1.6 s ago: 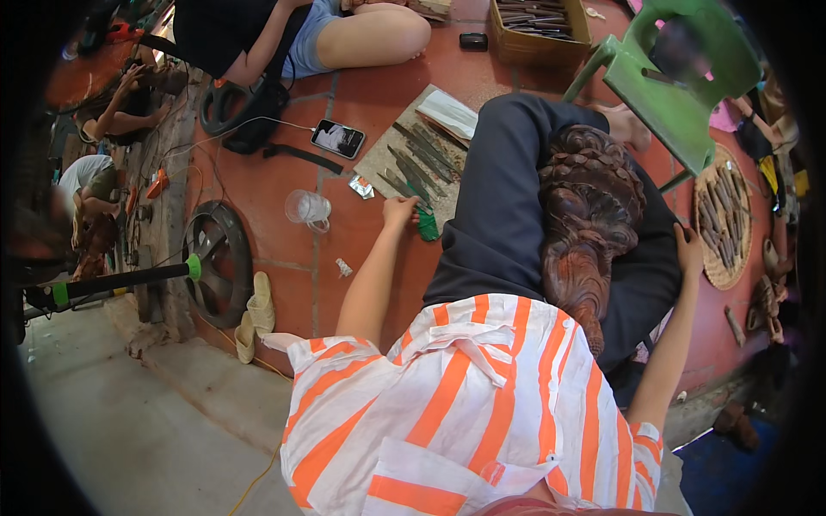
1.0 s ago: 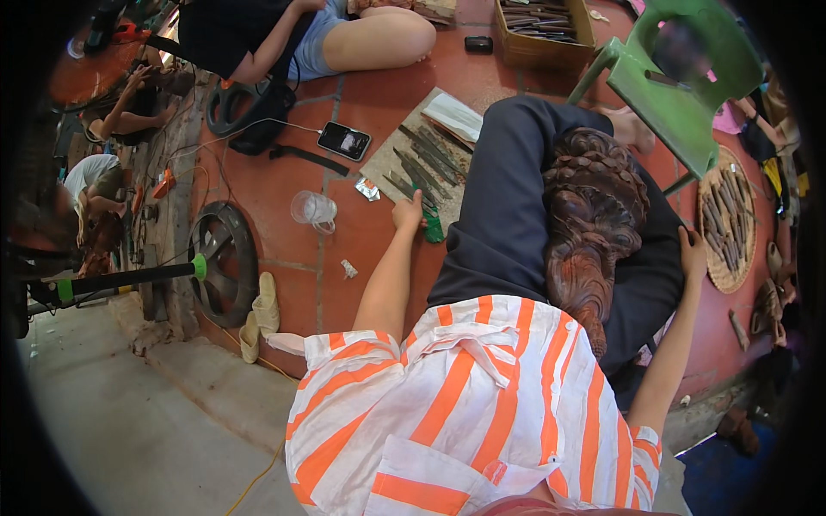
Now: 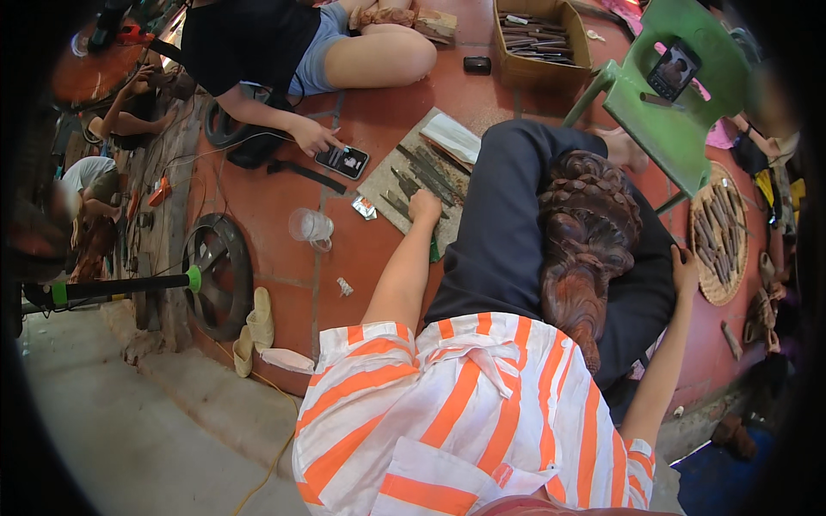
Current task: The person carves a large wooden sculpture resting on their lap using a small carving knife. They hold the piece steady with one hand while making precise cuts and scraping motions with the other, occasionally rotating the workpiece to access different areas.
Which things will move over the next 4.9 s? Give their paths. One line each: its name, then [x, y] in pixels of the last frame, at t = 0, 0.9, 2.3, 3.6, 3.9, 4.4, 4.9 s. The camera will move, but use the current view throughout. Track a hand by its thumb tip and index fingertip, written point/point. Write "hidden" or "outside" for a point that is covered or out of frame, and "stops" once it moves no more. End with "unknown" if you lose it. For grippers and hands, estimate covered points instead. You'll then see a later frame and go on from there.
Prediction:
flat steel carving knife: [418, 188] [596, 203] [613, 272] [617, 282] [622, 284] [626, 287] [677, 306]
left hand: [438, 197]/[428, 200] [570, 233]/[561, 239] [564, 257]/[559, 257] [572, 265]/[567, 265] [572, 266]/[567, 265] [578, 267]/[570, 265] [521, 165]/[512, 132]
right hand: [674, 245]/[681, 248] [628, 282]/[626, 277] [601, 269]/[597, 260] [584, 271]/[580, 274] [587, 271]/[582, 273] [592, 270]/[588, 275] [665, 276]/[660, 274]

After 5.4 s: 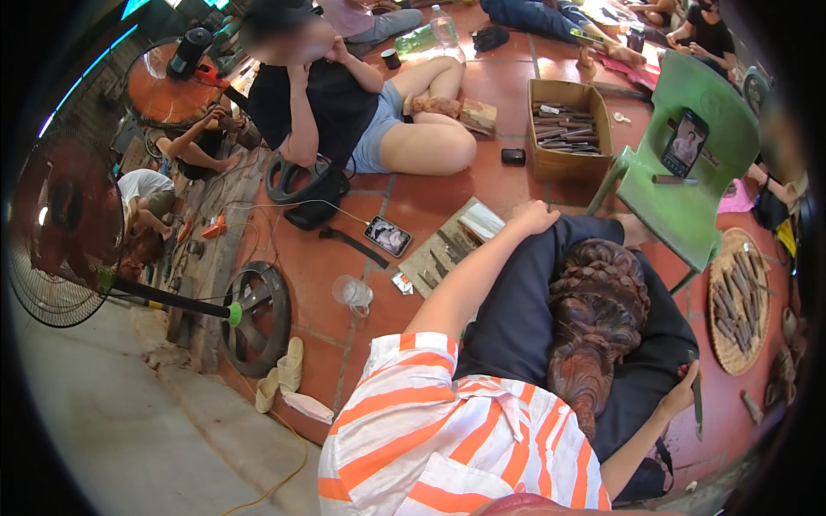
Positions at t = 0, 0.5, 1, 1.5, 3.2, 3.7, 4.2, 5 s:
flat steel carving knife: [696, 391] [695, 391] [694, 389] [694, 388] [663, 368] [646, 372] stops
left hand: [557, 212]/[543, 216] [545, 217]/[539, 215] [545, 219]/[538, 214] [543, 221]/[538, 212] [616, 249]/[609, 239] [622, 260]/[600, 247] stops
right hand: [697, 362]/[693, 360] [695, 360]/[690, 359] [694, 357]/[687, 357] [693, 356]/[687, 355] [646, 347]/[643, 351] [624, 352]/[624, 352] [623, 355]/[625, 353] [617, 354]/[619, 351]

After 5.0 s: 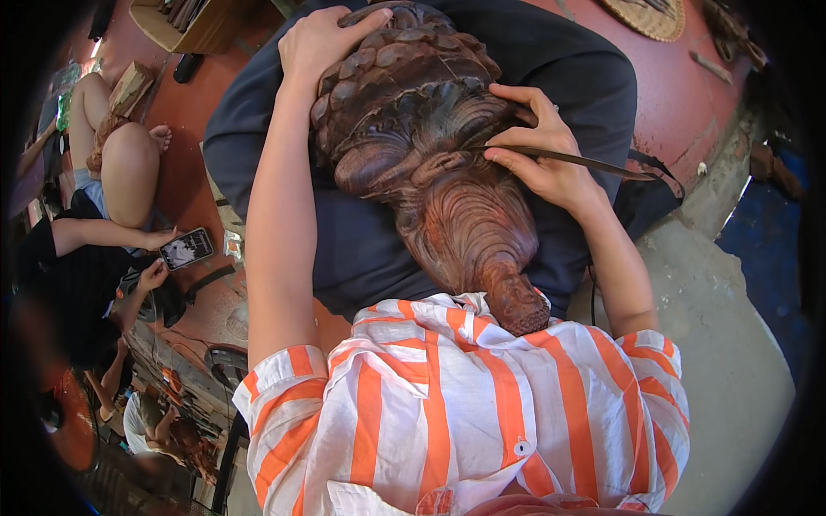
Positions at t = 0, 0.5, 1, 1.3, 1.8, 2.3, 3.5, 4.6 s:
flat steel carving knife: [558, 156] [556, 162] [559, 161] [569, 154] [557, 148] [539, 128] [530, 115] [570, 97]
left hand: [384, 21]/[348, 26] [383, 21]/[347, 26] [390, 23]/[352, 27] [390, 22]/[353, 26] outside/[325, 3] unknown
right hand: [493, 155]/[492, 145] [491, 156]/[491, 144] [496, 159]/[497, 144] [506, 152]/[503, 138] [502, 149]/[504, 138] [490, 145]/[487, 135] [479, 139]/[478, 127] [518, 91]/[516, 84]

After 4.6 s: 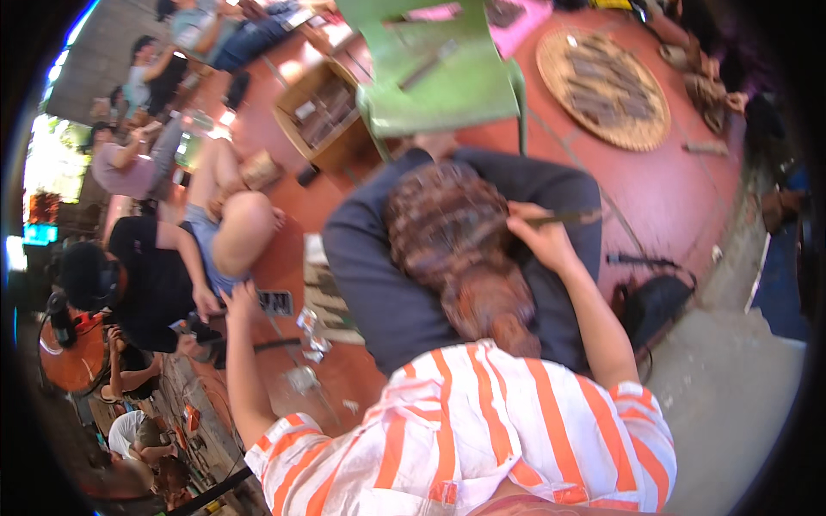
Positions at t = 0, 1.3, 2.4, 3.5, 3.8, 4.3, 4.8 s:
flat steel carving knife: [549, 219] [537, 255] [542, 254] [549, 241] [541, 243] [552, 233] [550, 235]
dark carved wooden sculpture: [465, 255] [466, 279] stops
left hand: [258, 305]/[247, 281] [441, 177]/[419, 183] [440, 177]/[419, 178] [439, 179]/[416, 185] [438, 179]/[416, 184] stops
right hand: [512, 223]/[514, 220] [493, 260]/[493, 253] [501, 257]/[501, 247] [505, 247]/[507, 241] [492, 254]/[496, 248] [506, 244]/[509, 243] [507, 248]/[507, 243]

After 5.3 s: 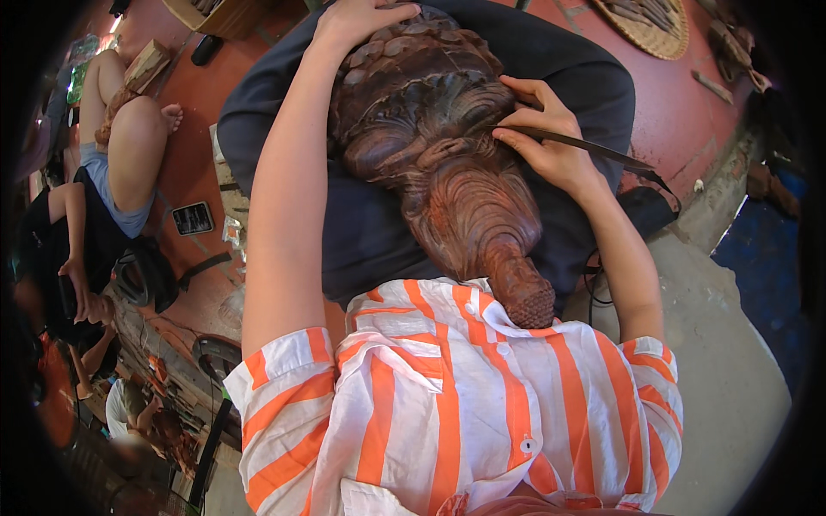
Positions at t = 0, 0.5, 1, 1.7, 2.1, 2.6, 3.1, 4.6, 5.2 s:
flat steel carving knife: [568, 141] [557, 141] [589, 119] [581, 126] [574, 127] [579, 128] [566, 129] [566, 101] [558, 99]
right hand: [498, 137]/[500, 125] [493, 142]/[495, 130] [526, 122]/[523, 116] [516, 127]/[518, 117] [509, 133]/[508, 121] [515, 130]/[513, 118] [501, 130]/[502, 120] [510, 114]/[513, 108] [499, 114]/[507, 109]

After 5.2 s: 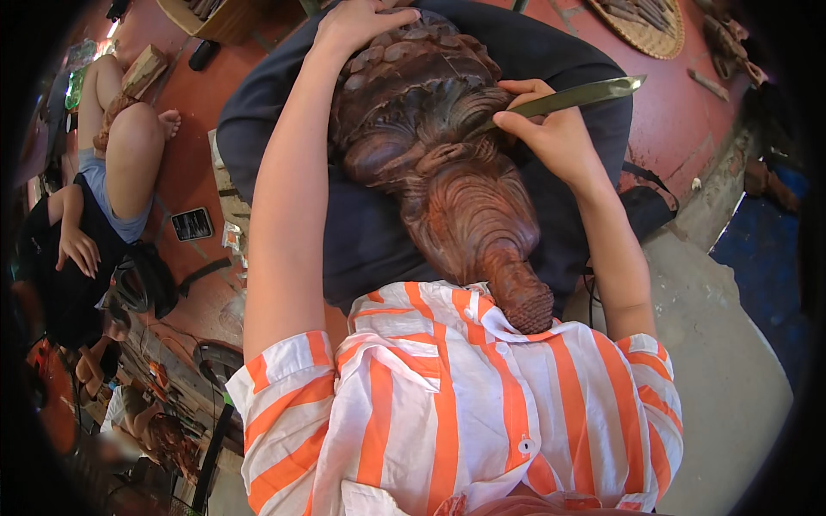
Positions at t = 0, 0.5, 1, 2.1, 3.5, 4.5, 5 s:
flat steel carving knife: [555, 102] [559, 101] [549, 107] [578, 116] [563, 96] [559, 100] [567, 95]
dark carved wooden sculpture: [441, 157] [444, 158] [444, 157] [436, 160] [436, 159] [431, 161] [419, 162]

